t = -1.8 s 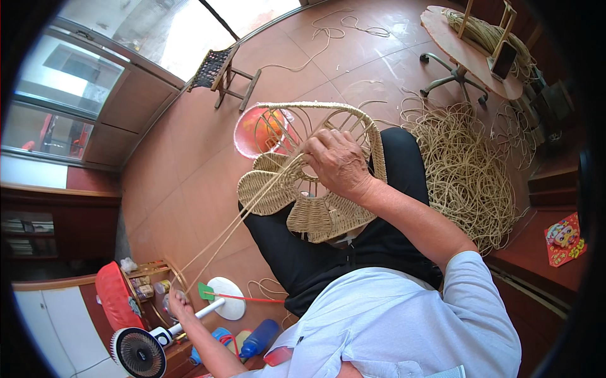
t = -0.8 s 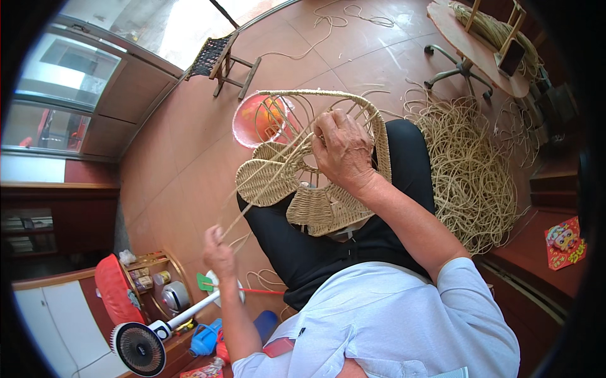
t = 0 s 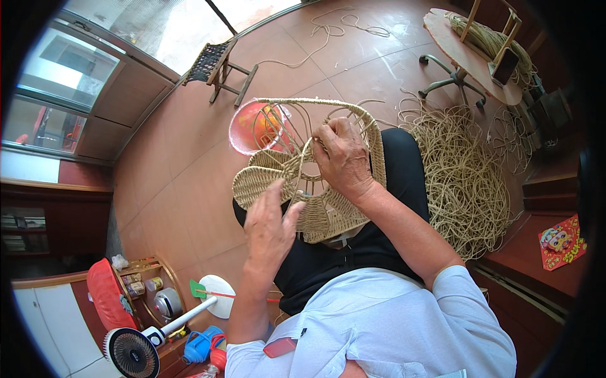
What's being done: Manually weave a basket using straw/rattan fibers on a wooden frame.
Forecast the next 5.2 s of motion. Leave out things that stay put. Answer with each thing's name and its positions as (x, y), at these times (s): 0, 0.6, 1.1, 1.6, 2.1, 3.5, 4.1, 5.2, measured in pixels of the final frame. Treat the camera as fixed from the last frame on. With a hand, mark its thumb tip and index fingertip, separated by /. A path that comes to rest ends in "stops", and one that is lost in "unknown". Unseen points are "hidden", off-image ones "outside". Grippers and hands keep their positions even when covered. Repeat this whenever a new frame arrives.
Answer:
long tan rattan strand: (297, 170) (295, 133) (308, 121) (309, 146) (313, 136) (294, 149) (300, 148) (287, 161)
left hand: (296, 204)/(288, 189) (269, 106)/(284, 106) (293, 98)/(307, 97) (307, 128)/(304, 128) (309, 121)/(309, 112) (280, 156)/(281, 145) (278, 117)/(280, 112) (254, 170)/(252, 162)
right hand: (316, 142)/(320, 135) (314, 147)/(315, 137) (314, 147)/(317, 143) (315, 146)/(320, 144) (314, 145)/(318, 133) (313, 161)/(306, 150) (310, 173)/(300, 152) (309, 174)/(299, 158)

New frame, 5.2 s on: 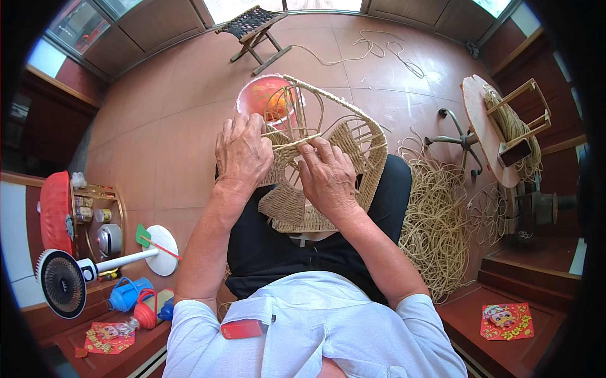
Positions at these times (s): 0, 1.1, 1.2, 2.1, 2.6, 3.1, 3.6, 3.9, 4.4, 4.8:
partly woven flower-shaped rattan basket: (303, 161) (309, 163) (309, 163) (317, 160) (315, 162) (314, 163) (311, 161) stops
long tan rattan strand: (291, 144) (193, 189) (192, 186) (315, 122) (193, 171) (260, 150) (264, 116) (279, 136) (386, 167) (410, 249)
left hand: (255, 138)/(256, 129) (87, 235)/(88, 239) (85, 233)/(87, 239) (283, 142)/(281, 137) (133, 200)/(135, 199) (237, 163)/(230, 163) (246, 114)/(247, 115) (278, 123)/(281, 125) (353, 179)/(349, 169) (308, 235)/(298, 233)
right hand: (305, 164)/(303, 145) (474, 164)/(472, 156) (467, 161)/(465, 153) (348, 153)/(345, 143) (295, 144)/(297, 137) (292, 144)/(298, 140) (293, 142)/(294, 126) (294, 139)/(287, 94) (430, 133)/(428, 119) (526, 245)/(525, 250)

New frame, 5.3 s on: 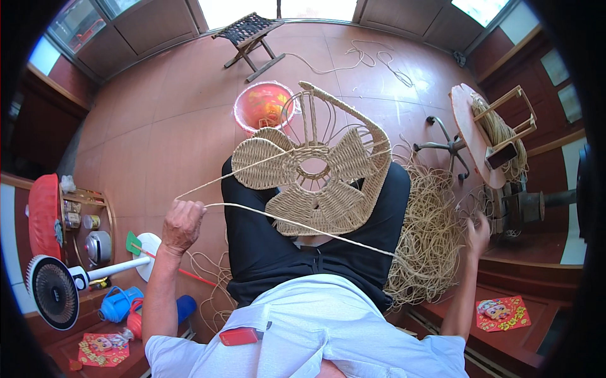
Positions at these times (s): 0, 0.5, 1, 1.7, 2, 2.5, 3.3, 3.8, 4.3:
long tan rattan strand: (275, 217) (225, 176) (185, 154) (269, 259) (295, 125) (342, 93) (293, 104) (295, 106) (417, 141)
left hand: (205, 211)/(199, 212) (187, 215)/(182, 216) (101, 177)/(100, 179) (224, 189)/(225, 186) (285, 153)/(289, 145) (309, 143)/(308, 140) (311, 149)/(312, 144) (314, 148)/(312, 146) (328, 150)/(331, 143)
right hand: (465, 223)/(473, 216) (285, 148)/(289, 139) (288, 144)/(288, 133) (280, 142)/(280, 121) (310, 126)/(305, 120) (370, 94)/(363, 87) (320, 138)/(319, 93) (323, 145)/(315, 110) (497, 170)/(498, 162)

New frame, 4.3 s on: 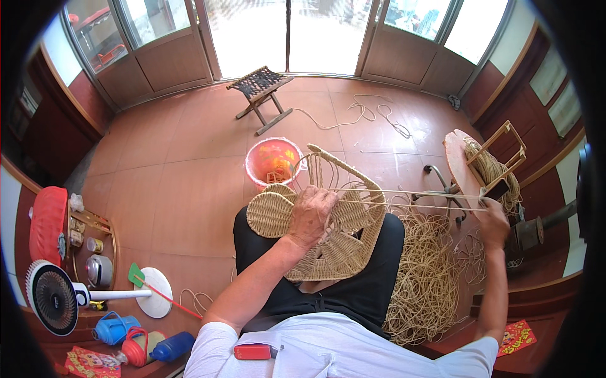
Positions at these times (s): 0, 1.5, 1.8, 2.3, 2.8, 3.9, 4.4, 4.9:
long tan rattan strand: (412, 193) (349, 178) (291, 203) (213, 242) (232, 256) (299, 252) (324, 219) (339, 198)
left hand: (332, 204)/(335, 197) (315, 185)/(311, 179) (259, 195)/(257, 186) (95, 272)/(100, 281) (112, 304)/(115, 310) (263, 254)/(263, 246) (275, 252)/(272, 234) (325, 182)/(325, 176)
right hand: (487, 210)/(488, 203) (376, 220)/(373, 208) (324, 204)/(327, 197) (331, 200)/(338, 199) (335, 200)/(340, 197) (340, 195)/(342, 191) (338, 193)/(343, 192) (331, 197)/(335, 193)

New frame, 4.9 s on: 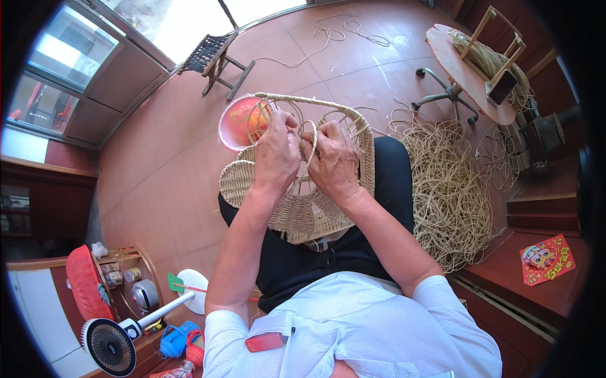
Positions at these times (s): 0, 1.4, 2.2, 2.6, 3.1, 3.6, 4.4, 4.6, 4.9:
long tan rattan strand: (313, 140) (309, 159) (312, 165) (258, 147) (197, 208) (186, 228) (242, 154) (188, 183) (192, 234)
left hand: (290, 129)/(288, 123) (240, 100)/(240, 92) (274, 132)/(264, 128) (228, 171)/(223, 156) (122, 273)/(122, 274) (125, 303)/(124, 303) (207, 167)/(209, 162) (134, 226)/(135, 222) (155, 264)/(155, 266)
right hand: (304, 143)/(308, 136) (296, 166)/(287, 142) (294, 161)/(286, 145) (283, 164)/(275, 150) (269, 159)/(273, 154) (265, 159)/(268, 148) (269, 155)/(266, 139) (268, 156)/(260, 135) (270, 150)/(253, 121)

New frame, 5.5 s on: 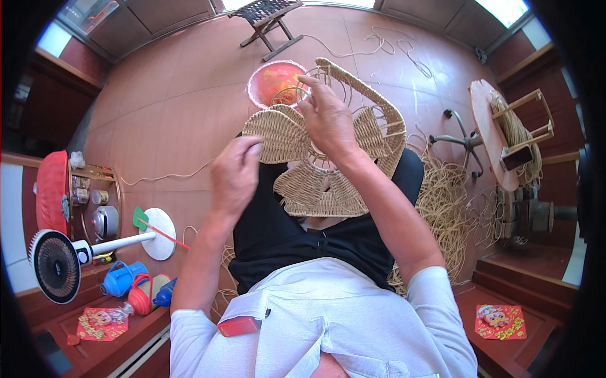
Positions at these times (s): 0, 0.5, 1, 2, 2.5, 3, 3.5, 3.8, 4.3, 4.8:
long tan rattan strand: (180, 176) (417, 195) (304, 192) (189, 140) (214, 135) (310, 100) (330, 82) (323, 70) (308, 79) (328, 95)
left hand: (256, 146)/(258, 139) (340, 202)/(332, 199) (210, 183)/(204, 185) (91, 182)/(92, 185) (200, 170)/(201, 165) (294, 127)/(299, 118) (316, 122)/(319, 117) (325, 113)/(322, 109) (323, 113)/(321, 111) (328, 119)/(327, 113)
right hand: (302, 103)/(305, 80) (501, 179)/(500, 172) (475, 230)/(478, 235) (289, 122)/(296, 110) (295, 111)/(298, 94) (322, 104)/(316, 102) (351, 98)/(348, 101) (341, 87)/(342, 78) (332, 104)/(337, 81) (345, 105)/(350, 85)

